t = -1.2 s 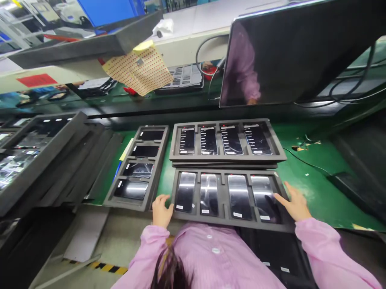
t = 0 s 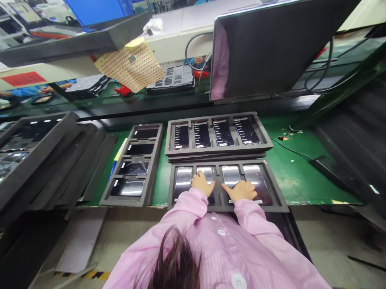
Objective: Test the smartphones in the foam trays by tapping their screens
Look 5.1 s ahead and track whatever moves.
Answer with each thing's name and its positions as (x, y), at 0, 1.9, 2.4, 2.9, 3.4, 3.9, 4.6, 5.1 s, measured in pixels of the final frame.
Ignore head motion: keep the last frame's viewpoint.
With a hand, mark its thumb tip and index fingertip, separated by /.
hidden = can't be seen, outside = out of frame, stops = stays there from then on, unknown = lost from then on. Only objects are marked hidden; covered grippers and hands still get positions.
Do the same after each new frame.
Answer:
gray foam tray with four smartphones: (135, 163) (144, 181) (142, 179) (212, 134) (217, 130) stops
left hand: (213, 182)/(199, 172) (143, 225)/(136, 219) (99, 166)/(106, 168) (161, 147)/(160, 146) (188, 130)/(177, 130) (196, 126)/(184, 124) (213, 128)/(203, 123) (183, 135)/(183, 134)
right hand: (224, 183)/(240, 185) (159, 208)/(163, 209) (177, 188)/(178, 180) (258, 115)/(257, 119) (239, 127)/(256, 128) (233, 125)/(251, 123) (216, 124)/(234, 124) (229, 141)/(229, 139)

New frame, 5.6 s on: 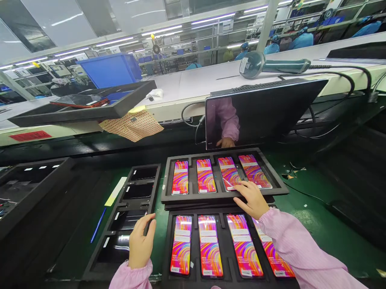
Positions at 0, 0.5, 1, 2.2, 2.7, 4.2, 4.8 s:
left hand: (153, 222)/(154, 217) (178, 182)/(182, 179) (199, 174)/(200, 168) (209, 266)/(217, 260) (175, 218)/(176, 208) (172, 198)/(174, 190) (170, 199)/(168, 188)
right hand: (234, 197)/(232, 189) (260, 180)/(256, 172) (260, 186)/(255, 175) (276, 238)/(275, 222) (206, 198)/(204, 191) (269, 193)/(267, 187) (293, 232)/(289, 222)

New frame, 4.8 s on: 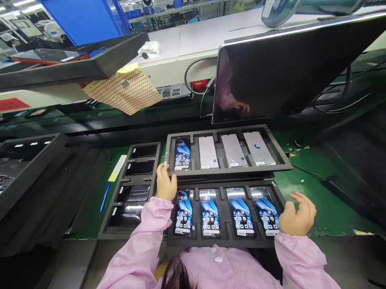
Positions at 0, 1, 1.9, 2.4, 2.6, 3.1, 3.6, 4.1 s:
left hand: (172, 175)/(169, 165) (183, 172)/(187, 164) (239, 164)/(242, 158) (229, 172)/(231, 165) (187, 201)/(191, 193) (175, 235)/(178, 226) (175, 240)/(179, 230) (175, 234)/(179, 226)
right hand: (289, 202)/(287, 194) (221, 167)/(217, 162) (273, 161)/(268, 153) (287, 176)/(286, 164) (283, 218)/(280, 205) (243, 238)/(237, 232) (217, 241)/(212, 232) (241, 238)/(235, 230)

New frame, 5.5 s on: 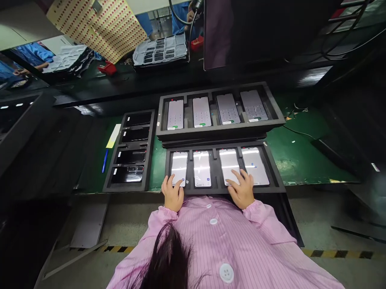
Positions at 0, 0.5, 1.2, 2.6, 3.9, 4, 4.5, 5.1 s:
left hand: (179, 188)/(182, 182) (180, 189)/(183, 182) (178, 186)/(178, 179) (168, 183)/(162, 175) stops
right hand: (230, 185)/(226, 182) (238, 184)/(232, 181) (272, 179)/(267, 176) (256, 183)/(252, 179) (254, 180)/(249, 175) (257, 179)/(253, 175) (269, 183)/(262, 179) (263, 177)/(262, 171)

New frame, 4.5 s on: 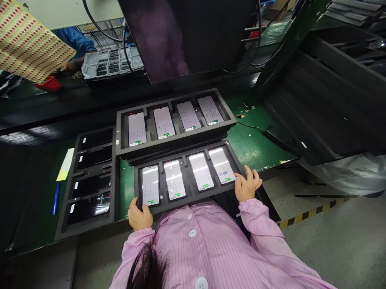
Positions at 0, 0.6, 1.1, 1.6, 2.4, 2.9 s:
right hand: (237, 178)/(233, 175) (232, 174)/(230, 168) (228, 168)/(226, 163) (229, 169)/(227, 163) (235, 177)/(232, 177) (227, 181)/(222, 179)

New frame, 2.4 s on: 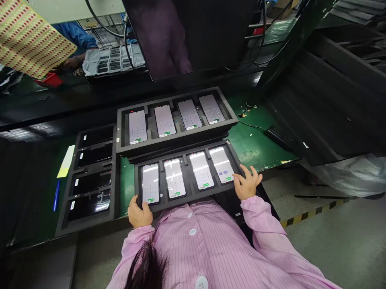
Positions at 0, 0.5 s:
right hand: (235, 176)/(232, 177) (227, 180)/(222, 179)

